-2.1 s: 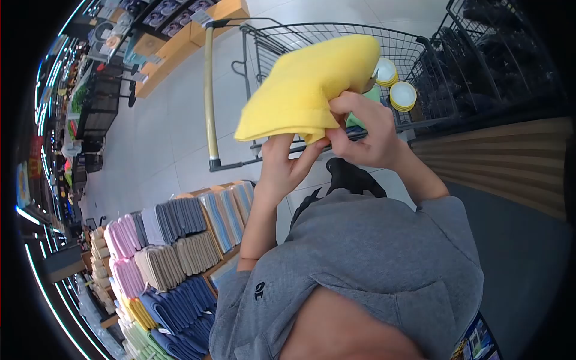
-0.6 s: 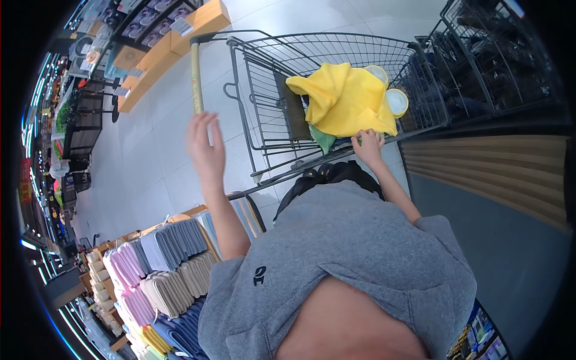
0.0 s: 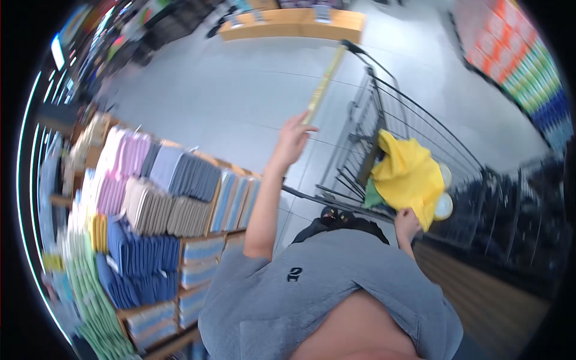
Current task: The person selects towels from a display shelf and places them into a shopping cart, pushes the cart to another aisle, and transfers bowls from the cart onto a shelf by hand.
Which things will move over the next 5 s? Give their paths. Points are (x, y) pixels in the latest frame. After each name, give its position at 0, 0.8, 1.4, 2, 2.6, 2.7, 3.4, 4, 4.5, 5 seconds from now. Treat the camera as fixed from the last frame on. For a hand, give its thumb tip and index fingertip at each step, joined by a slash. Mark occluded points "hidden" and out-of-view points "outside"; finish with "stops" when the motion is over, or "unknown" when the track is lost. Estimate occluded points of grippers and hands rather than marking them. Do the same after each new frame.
wire shopping cart: (396, 157) (354, 147) (322, 128) (285, 92) (284, 57) (284, 50) (269, 31) (240, 42) (213, 55) (193, 64)
left hand: (307, 135)/(315, 130) (254, 176)/(256, 168) (258, 172)/(260, 166) (261, 164)/(255, 153) (259, 106)/(249, 91) (266, 95)/(257, 78) (282, 47)/(267, 39) (248, 51)/(238, 54) (214, 64)/(207, 65) (190, 69)/(184, 70)
right hand: (403, 209)/(404, 213) (390, 182)/(394, 185) (363, 156)/(363, 154) (347, 115)/(350, 123) (333, 78)/(336, 64) (337, 66)/(340, 56) (321, 17)/(325, 15) (286, 25)/(283, 11) (251, 31)/(247, 24) (221, 37)/(221, 34)

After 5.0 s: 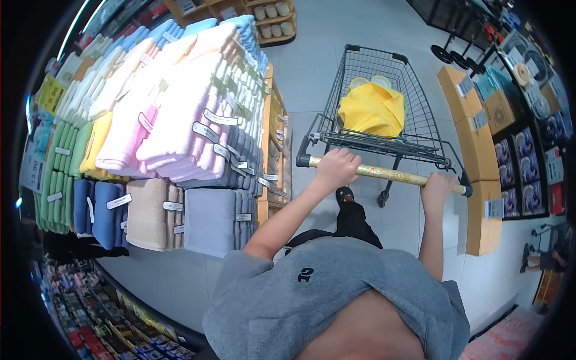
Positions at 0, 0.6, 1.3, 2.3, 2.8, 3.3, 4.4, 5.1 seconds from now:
wire shopping cart: (376, 115) (361, 79) (354, 62) (354, 62) (354, 62) (354, 62) (354, 62) (347, 51)
pink towel: (121, 135) (121, 135) (121, 135) (119, 138) (105, 127) (173, 77) (357, 50) (357, 50)
left hand: (357, 172)/(350, 166) (348, 98)/(344, 86) (144, 166)/(139, 161) (121, 161)/(117, 165) (79, 170)/(78, 174) (49, 184)/(45, 184) (343, 47)/(340, 50) (339, 63)/(334, 61)
right hand: (425, 183)/(430, 181) (373, 101)/(383, 98) (247, 65)/(239, 44) (120, 158)/(128, 151) (109, 84)/(113, 87) outside (386, 58)/(387, 61) (372, 75)/(373, 69)

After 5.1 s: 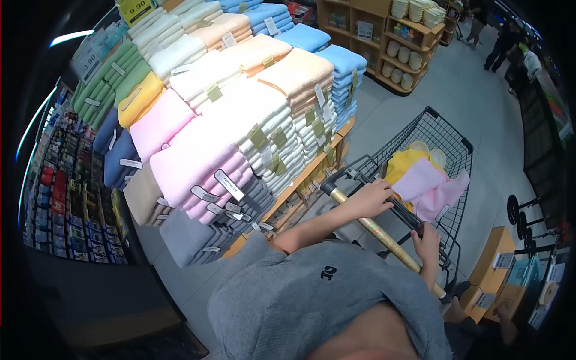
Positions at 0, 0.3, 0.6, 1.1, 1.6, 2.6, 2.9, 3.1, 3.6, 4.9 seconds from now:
wire shopping cart: (419, 184) (416, 182) (422, 178) (370, 98) stops
white towel: (202, 75) (202, 75) (202, 75) (202, 75) (202, 75) (204, 76) (197, 74) (202, 76) (211, 70) (429, 132)
left hand: (389, 206)/(389, 198) (389, 200)/(389, 193) (378, 169)/(380, 162) (215, 166)/(223, 145) (169, 210)/(175, 201) (193, 102)/(183, 96) (207, 89)/(182, 88) (222, 80)/(210, 89) (189, 76)/(193, 77) (392, 12)/(394, 13)
right hand: (412, 234)/(420, 228) (414, 227)/(422, 222) (420, 213)/(427, 203) (339, 150)/(338, 146) (236, 109)/(232, 106) (221, 61)/(229, 61) (214, 81)/(215, 74) (223, 97)/(218, 92) (228, 66)/(237, 62) (504, 165)/(505, 160)

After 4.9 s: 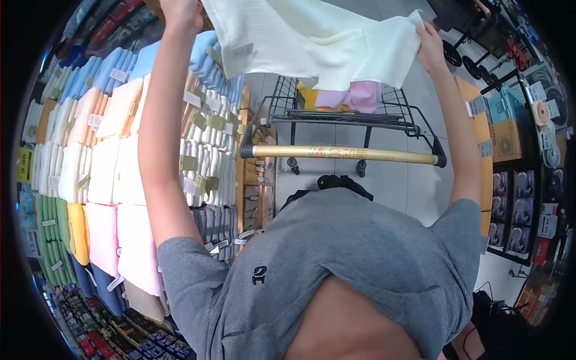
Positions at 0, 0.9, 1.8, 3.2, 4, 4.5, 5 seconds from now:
white towel: (315, 45) (317, 91) stops
white towel: (104, 169) (104, 169) (99, 172) (100, 165) (89, 170) (158, 96) (331, 33)
left hand: outside (179, 96)/(177, 93) (109, 183)/(104, 182) (103, 162)/(112, 173) unknown
right hand: (416, 26)/(414, 21) (245, 62)/(242, 66) (112, 137)/(112, 136) (106, 163)/(108, 162) (60, 109)/(60, 112) outside (400, 44)/(397, 46)

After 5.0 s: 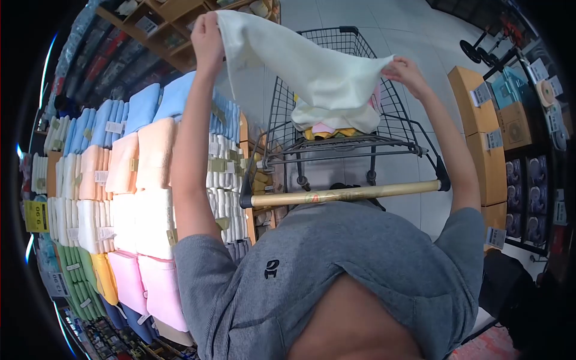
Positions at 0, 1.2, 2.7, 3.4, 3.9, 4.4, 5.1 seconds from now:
wire shopping cart: (337, 117) (326, 93) (320, 29) stops
white towel: (311, 67) (316, 30) stops
peach towel: (122, 162) (122, 162) (127, 165) (115, 164) (122, 170) (125, 181) (213, 118)
left hand: (212, 13)/(223, 20) (271, 147)/(264, 141) (144, 193)/(137, 183) (118, 173)/(117, 178) (122, 183)/(125, 183) (108, 209)/(106, 200) (120, 164)/(116, 140)
right hand: (389, 61)/(387, 61) (341, 127)/(344, 110) (133, 135)/(136, 131) (122, 165)/(118, 165) (127, 175)/(124, 169) (100, 160)/(100, 159) (216, 1)/(211, 5)

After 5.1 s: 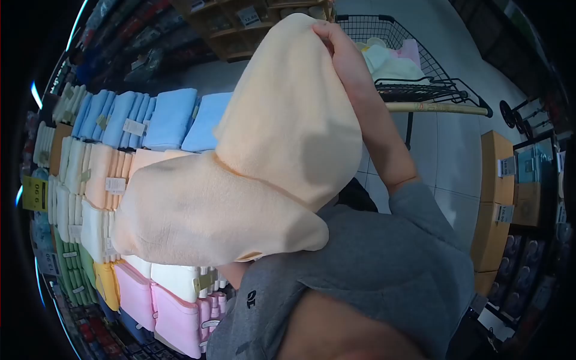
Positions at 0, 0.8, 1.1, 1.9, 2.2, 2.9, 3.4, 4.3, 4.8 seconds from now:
peach towel: (261, 166) (397, 69) (382, 63) stops
peach towel: (187, 192) (187, 192) (187, 192) (187, 192) (178, 191) (170, 192) (153, 185) (321, 42) (397, 39)
left hand: (144, 224)/(137, 195) (382, 54)/(380, 57) (357, 59)/(363, 59) (169, 230)/(163, 221) (171, 233)/(163, 231) (173, 222)/(167, 219) (128, 253)/(124, 240) outside (382, 2)/(381, 2)
right hand: (314, 24)/(302, 26) (443, 57)/(445, 60) (426, 59)/(426, 59) (214, 135)/(214, 136) (185, 163)/(186, 152) (174, 217)/(180, 218) (166, 125)/(160, 132) (401, 17)/(386, 5) (420, 51)/(424, 53)

